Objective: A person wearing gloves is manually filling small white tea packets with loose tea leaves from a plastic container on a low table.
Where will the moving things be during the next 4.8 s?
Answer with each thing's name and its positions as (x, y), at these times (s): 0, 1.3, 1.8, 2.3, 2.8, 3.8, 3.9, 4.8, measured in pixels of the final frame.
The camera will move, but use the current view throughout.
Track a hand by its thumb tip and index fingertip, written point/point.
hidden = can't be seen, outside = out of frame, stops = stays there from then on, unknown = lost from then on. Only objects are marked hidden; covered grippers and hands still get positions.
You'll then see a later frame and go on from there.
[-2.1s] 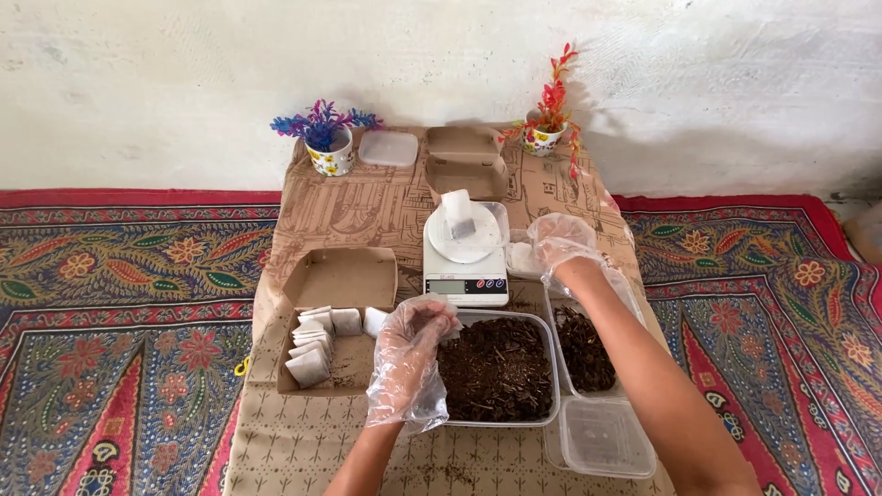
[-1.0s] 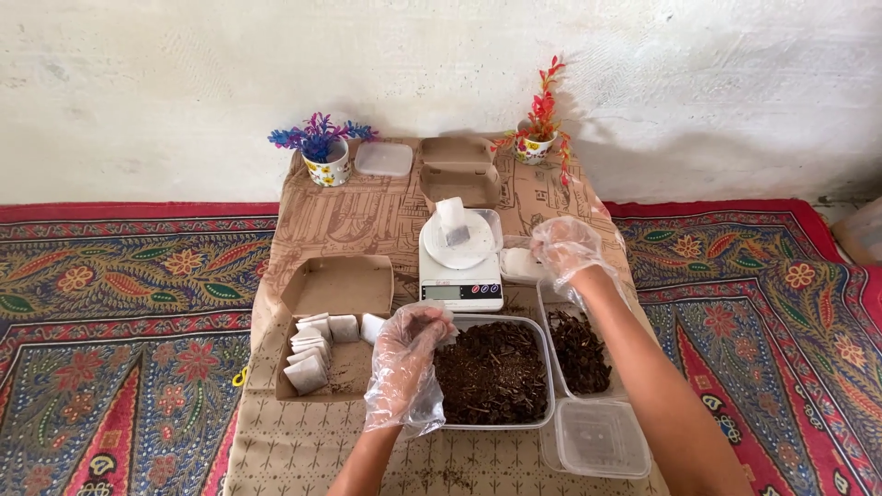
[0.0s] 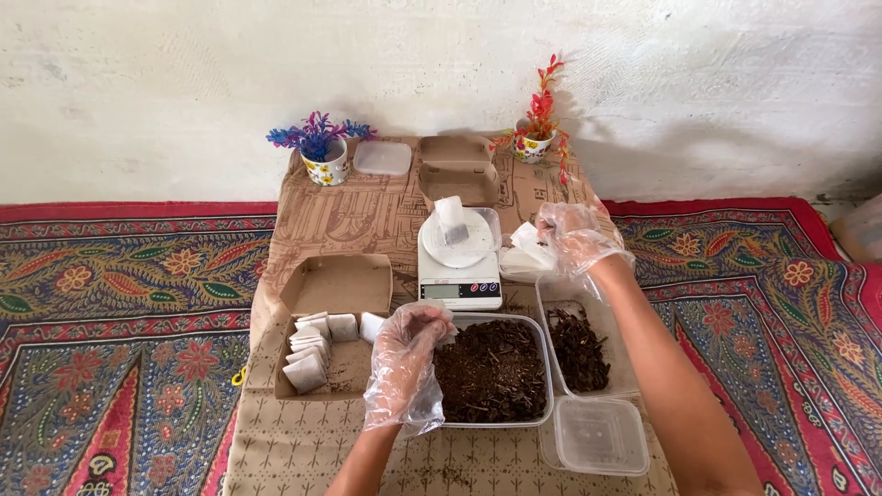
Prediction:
white tea packet: (528, 240) (471, 332) (466, 329) (461, 326) (472, 324) (474, 331) (477, 335) (488, 364)
white tea packet: (529, 238) (468, 321) (496, 309) (545, 256) (537, 252) stops
left hand: (443, 324)/(442, 312) (470, 335)/(457, 323) (457, 322)/(455, 327) (450, 322)/(449, 316) (461, 335)/(468, 329) (472, 343)/(472, 335) (463, 341)/(467, 330) (461, 338)/(469, 336)
right hand: (557, 235)/(548, 239) (493, 326)/(488, 325) (512, 300)/(511, 290) (563, 241)/(554, 246) (481, 343)/(478, 310) (478, 321)/(479, 320) (482, 332)/(473, 321) (491, 328)/(475, 339)

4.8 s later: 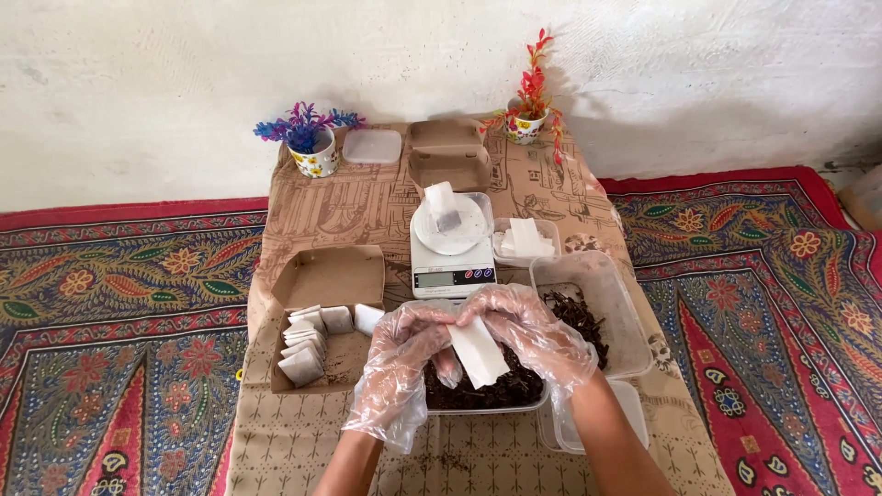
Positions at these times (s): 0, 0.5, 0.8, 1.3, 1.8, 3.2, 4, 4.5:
white tea packet: (477, 351) (470, 330) (468, 307) (468, 319) (464, 306) (459, 297) (457, 298) (457, 330)
left hand: (449, 326)/(457, 324) (444, 319)/(446, 319) (461, 336)/(459, 309) (454, 326)/(457, 325) (454, 328)/(456, 317) (456, 327)/(456, 308) (458, 327)/(455, 316) (468, 339)/(457, 306)
right hand: (478, 315)/(464, 326) (476, 324)/(460, 317) (471, 313)/(471, 303) (476, 300)/(475, 300) (472, 301)/(474, 305) (462, 316)/(454, 307) (466, 311)/(463, 311) (480, 336)/(484, 328)

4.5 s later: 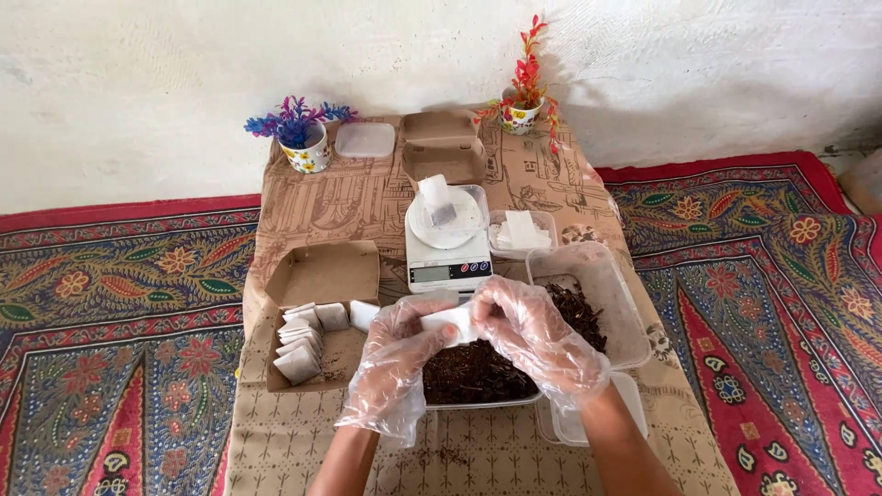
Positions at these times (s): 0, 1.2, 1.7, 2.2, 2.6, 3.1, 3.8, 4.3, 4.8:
white tea packet: (451, 325) (448, 316) (453, 304) (455, 299) (455, 296) (434, 288) (407, 278) stops
left hand: (462, 334)/(451, 301) (448, 322)/(435, 311) (461, 323)/(457, 314) (446, 312)/(450, 302) (435, 309)/(444, 309) (416, 301)/(420, 299) (397, 290)/(392, 299) stops
right hand: (475, 330)/(478, 322) (451, 317)/(459, 314) (458, 307)/(460, 307) (455, 308)/(456, 311) (474, 307)/(467, 312) (461, 307)/(463, 308) (410, 343)/(421, 337) (429, 339)/(431, 335) (419, 359)/(422, 358)

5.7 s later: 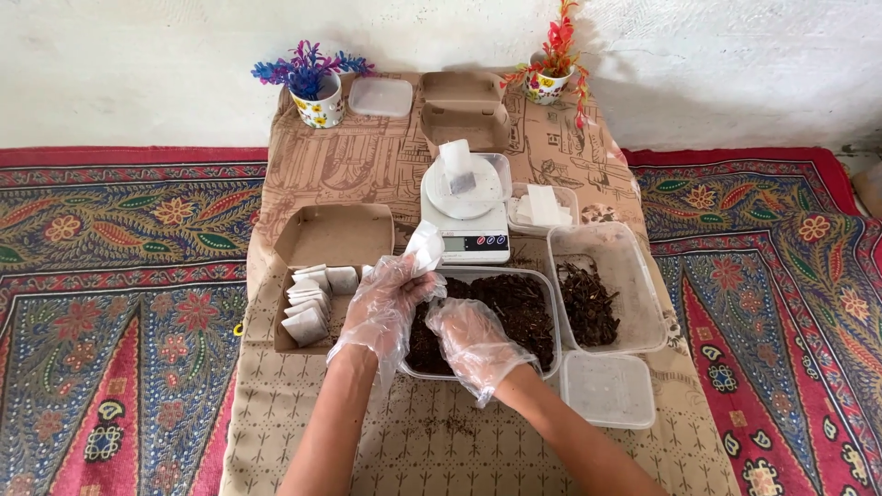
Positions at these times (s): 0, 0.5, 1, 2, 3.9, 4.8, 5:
white tea packet: (425, 248) (423, 249) (424, 248) (428, 248) (426, 249) (435, 255) (459, 272)
left hand: (413, 259)/(414, 263) (413, 261)/(411, 266) (414, 258)/(412, 262) (418, 257)/(416, 262) (414, 260)/(412, 266) (423, 264)/(421, 269) (441, 275)/(442, 280)
right hand: (444, 336)/(451, 334) (434, 325)/(438, 329) (552, 284)/(555, 285) (445, 321)/(445, 330) (448, 283)/(442, 297) (456, 317)/(453, 311) (503, 307)/(487, 290)

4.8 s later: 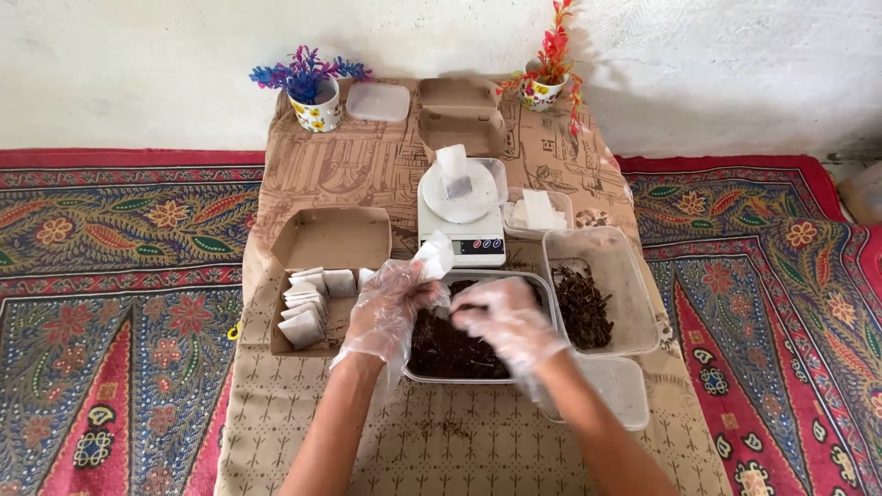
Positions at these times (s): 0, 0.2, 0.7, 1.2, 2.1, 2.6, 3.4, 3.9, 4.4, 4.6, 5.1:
white tea packet: (434, 258) (457, 274) (474, 288) (475, 290) (464, 285) (468, 285) (462, 274) (438, 265) (453, 276) (465, 290) (469, 294)
left hand: (422, 267)/(420, 272) (440, 277)/(440, 282) (464, 292)/(462, 292) (467, 296)/(466, 293) (451, 283)/(456, 286) (453, 285)/(458, 286) (454, 296)/(457, 284) (435, 288)/(434, 271) (445, 297)/(449, 282) (450, 305)/(456, 291) (458, 310)/(460, 298)
right hand: (454, 319)/(451, 312) (501, 308)/(486, 291) (518, 301)/(492, 278) (519, 290)/(499, 269) (510, 303)/(499, 292) (477, 312)/(493, 288) (480, 295)/(476, 284) (416, 333)/(435, 333) (479, 307)/(478, 292) (491, 296)/(491, 288) (491, 296)/(487, 291)

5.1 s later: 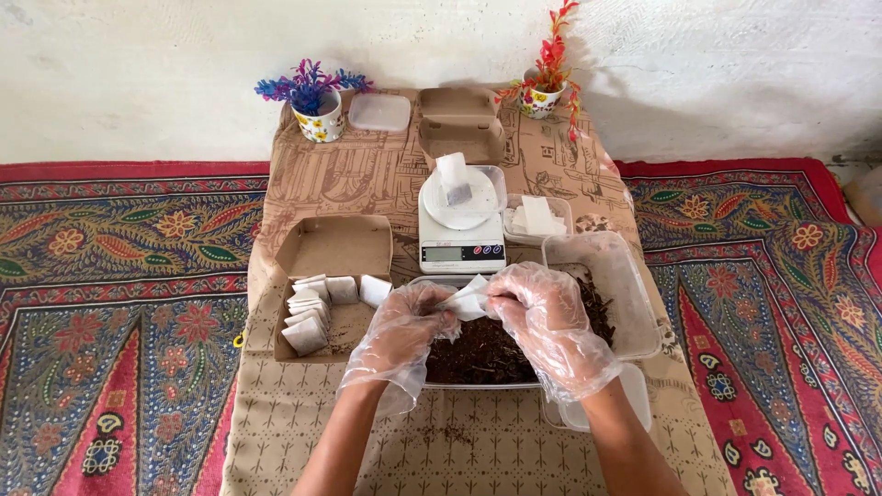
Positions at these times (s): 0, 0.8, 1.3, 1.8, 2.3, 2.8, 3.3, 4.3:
white tea packet: (467, 299) (480, 299) (474, 298) (479, 299) (476, 300) (471, 292) (477, 283) (467, 284)
left hand: (457, 315)/(460, 303) (455, 320)/(462, 290) (469, 322)/(468, 288) (487, 340)/(474, 288) (481, 329)/(475, 306) (465, 306)/(459, 296) (486, 312)/(468, 282) (471, 303)/(461, 302)
right hand: (488, 301)/(484, 295) (497, 285)/(501, 286) (479, 284)/(493, 302) (481, 300)/(496, 308) (479, 299)/(488, 302) (468, 314)/(469, 297) (479, 274)/(497, 283) (488, 284)/(497, 268)

